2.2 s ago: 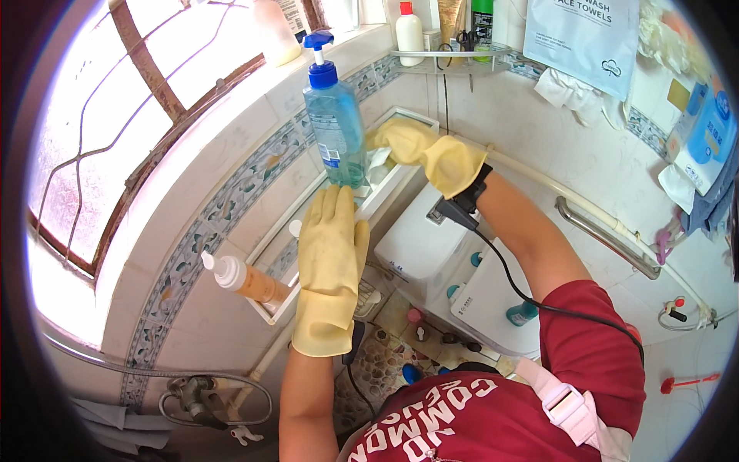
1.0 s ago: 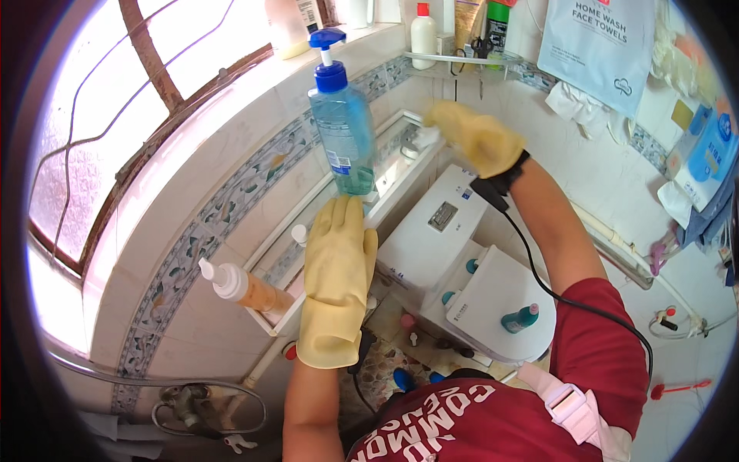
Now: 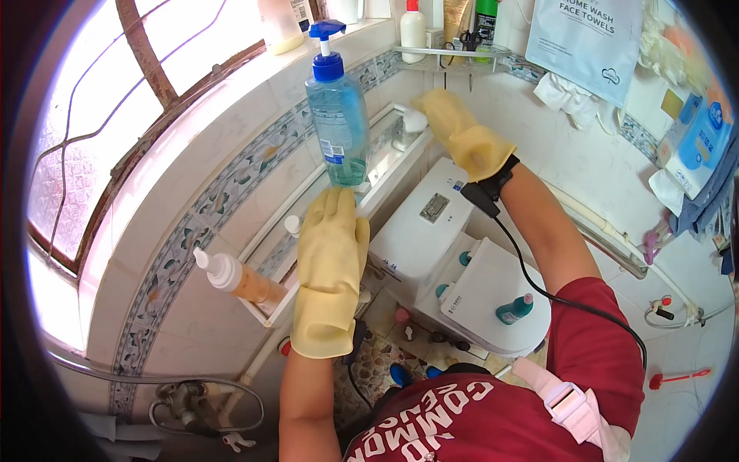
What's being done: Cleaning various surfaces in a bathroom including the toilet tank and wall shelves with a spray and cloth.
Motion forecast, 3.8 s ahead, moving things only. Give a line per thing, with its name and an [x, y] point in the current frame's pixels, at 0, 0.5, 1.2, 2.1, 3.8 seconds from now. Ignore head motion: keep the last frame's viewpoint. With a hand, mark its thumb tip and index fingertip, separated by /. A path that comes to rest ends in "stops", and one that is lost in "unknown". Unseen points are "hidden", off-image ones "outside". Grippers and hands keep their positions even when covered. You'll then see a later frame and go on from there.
crumpled white wipe: [413, 119] [399, 160] [439, 163] [176, 152] [532, 281]
left hand: [355, 221]/[348, 195] [351, 221]/[344, 195] [355, 234]/[350, 203] [124, 245]/[115, 235] unknown
right hand: [416, 114]/[410, 109] [413, 152]/[395, 140] [438, 157]/[419, 144] [195, 142]/[182, 129] [561, 330]/[562, 311]

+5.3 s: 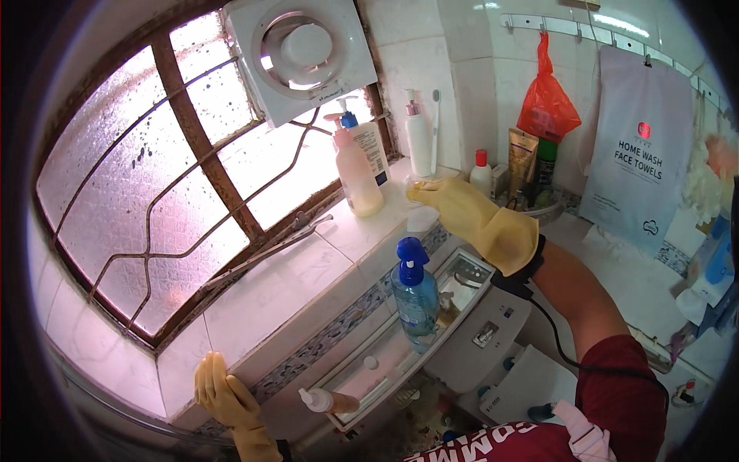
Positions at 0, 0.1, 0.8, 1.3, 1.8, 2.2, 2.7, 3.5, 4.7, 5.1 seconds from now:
crumpled white wipe: [419, 213] [419, 212] [409, 215] [394, 211] [435, 167] [529, 140] [496, 154] [410, 202] [392, 208] [405, 205]
pink pump bottle: [357, 174] [357, 174] [357, 174] [357, 174] [357, 174] [357, 174] [357, 174] [357, 174] [357, 174] [334, 189]
left hand: [230, 376]/[215, 358] [230, 376]/[216, 358] [227, 369]/[226, 369] [211, 343]/[204, 348] [205, 336]/[200, 346] [203, 331]/[201, 341] [204, 331]/[203, 342] [205, 334]/[205, 347] [204, 339]/[205, 353] [204, 342]/[204, 356]
right hand: [439, 203]/[412, 192] [438, 204]/[411, 194] [418, 202]/[409, 198] [418, 204]/[401, 198] [443, 160]/[432, 154] [549, 141]/[536, 125] [517, 149]/[491, 136] [416, 196]/[404, 188] [394, 199]/[378, 193] [408, 205]/[388, 197]

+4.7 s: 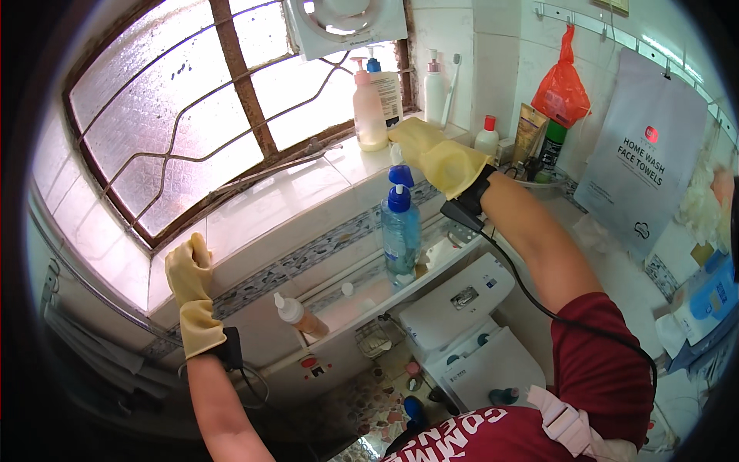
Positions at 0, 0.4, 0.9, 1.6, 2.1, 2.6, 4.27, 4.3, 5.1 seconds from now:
crumpled white wipe: [397, 154] [409, 152] [406, 142] [398, 151] [389, 143] [422, 154] [446, 164] [440, 165] [446, 217]
pink pump bottle: [368, 113] [346, 123] [336, 131] stops
white lotion bottle with blue pump: [388, 99] [388, 99] [388, 99] [357, 107] stops
left hand: [199, 241]/[197, 255] [198, 245]/[195, 258] [196, 245]/[194, 260] [197, 245]/[196, 261] [196, 247]/[195, 263] [194, 245]/[194, 262] [195, 241]/[189, 249] [195, 240]/[190, 248] [189, 241]/[184, 242]
right hand: [400, 145]/[387, 138] [412, 152]/[395, 142] [406, 137]/[397, 131] [412, 142]/[406, 136] [394, 133]/[389, 133] [438, 152]/[419, 144] [453, 167]/[444, 147] [450, 167]/[441, 147] [456, 211]/[445, 196]

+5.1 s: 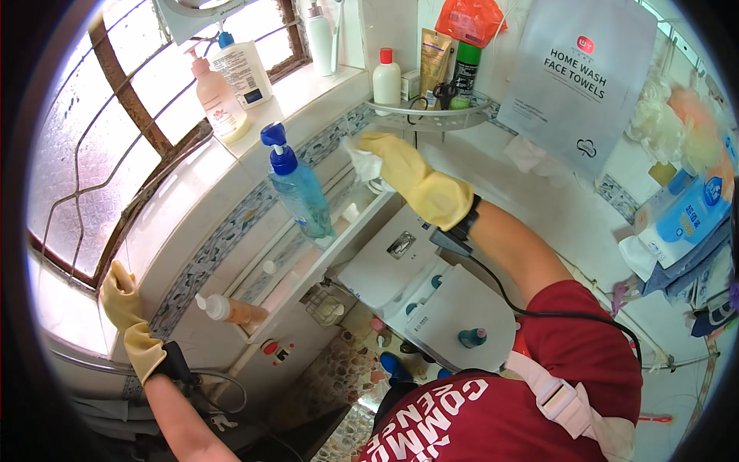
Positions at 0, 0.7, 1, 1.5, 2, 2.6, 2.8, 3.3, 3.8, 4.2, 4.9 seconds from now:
crumpled white wipe: [365, 162] [374, 117] [367, 141] [367, 202] [377, 218] [377, 280] [415, 267] [434, 228] [436, 226] [439, 261] [393, 114]
left hand: [121, 262]/[119, 263] [120, 259]/[116, 260] [119, 262]/[113, 262] [120, 255]/[114, 257] [122, 250]/[117, 255] [113, 254]/[109, 262] [107, 258]/[105, 265] [109, 252]/[107, 260] [117, 254]/[112, 260] [120, 258]/[114, 260] [120, 263]/[119, 274]
right hand: [374, 153]/[360, 139] [398, 131]/[390, 117] [392, 145]/[381, 137] [381, 189]/[356, 186] [387, 209]/[372, 211] [381, 285]/[377, 275] [420, 267]/[414, 261] [446, 237]/[434, 217] [440, 237]/[433, 219] [432, 250]/[427, 245] [404, 113]/[399, 112]

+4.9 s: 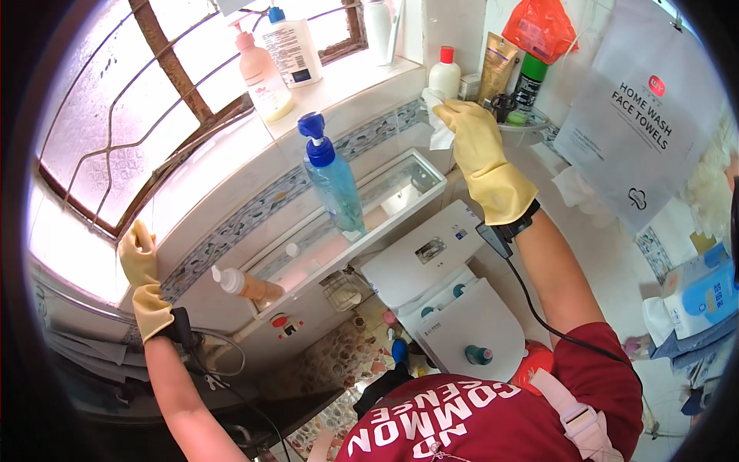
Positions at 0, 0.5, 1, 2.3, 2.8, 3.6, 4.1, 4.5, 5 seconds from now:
right hand: [449, 122]/[443, 120] [460, 121]/[443, 108] [462, 117]/[446, 104] [462, 116]/[448, 103] [465, 116]/[448, 103] stops

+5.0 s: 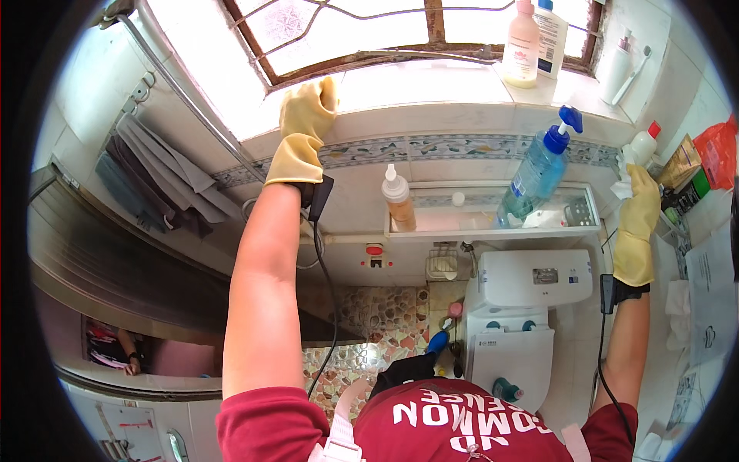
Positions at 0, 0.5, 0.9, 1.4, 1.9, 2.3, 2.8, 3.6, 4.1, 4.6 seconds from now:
crumpled white wipe: [622, 179] [622, 180] [620, 179] [618, 176] [618, 156] [612, 167] [593, 175] [608, 259] [611, 322] [649, 299]
left hand: [330, 82]/[327, 97] [332, 81]/[326, 98] [332, 82]/[326, 95] [323, 86]/[316, 97] [315, 91]/[310, 98] [311, 93]/[306, 101] [310, 95]/[305, 103] [659, 139]/[658, 105] [652, 156]/[639, 138] [661, 159]/[646, 133]
right hand: [637, 189]/[632, 167] [637, 191]/[632, 168] [637, 190]/[631, 166] [633, 195]/[628, 167] [624, 170]/[621, 152] [606, 193]/[607, 182] [603, 182]/[604, 172] [610, 269]/[614, 246] [608, 328]/[623, 304] [646, 303]/[660, 277]

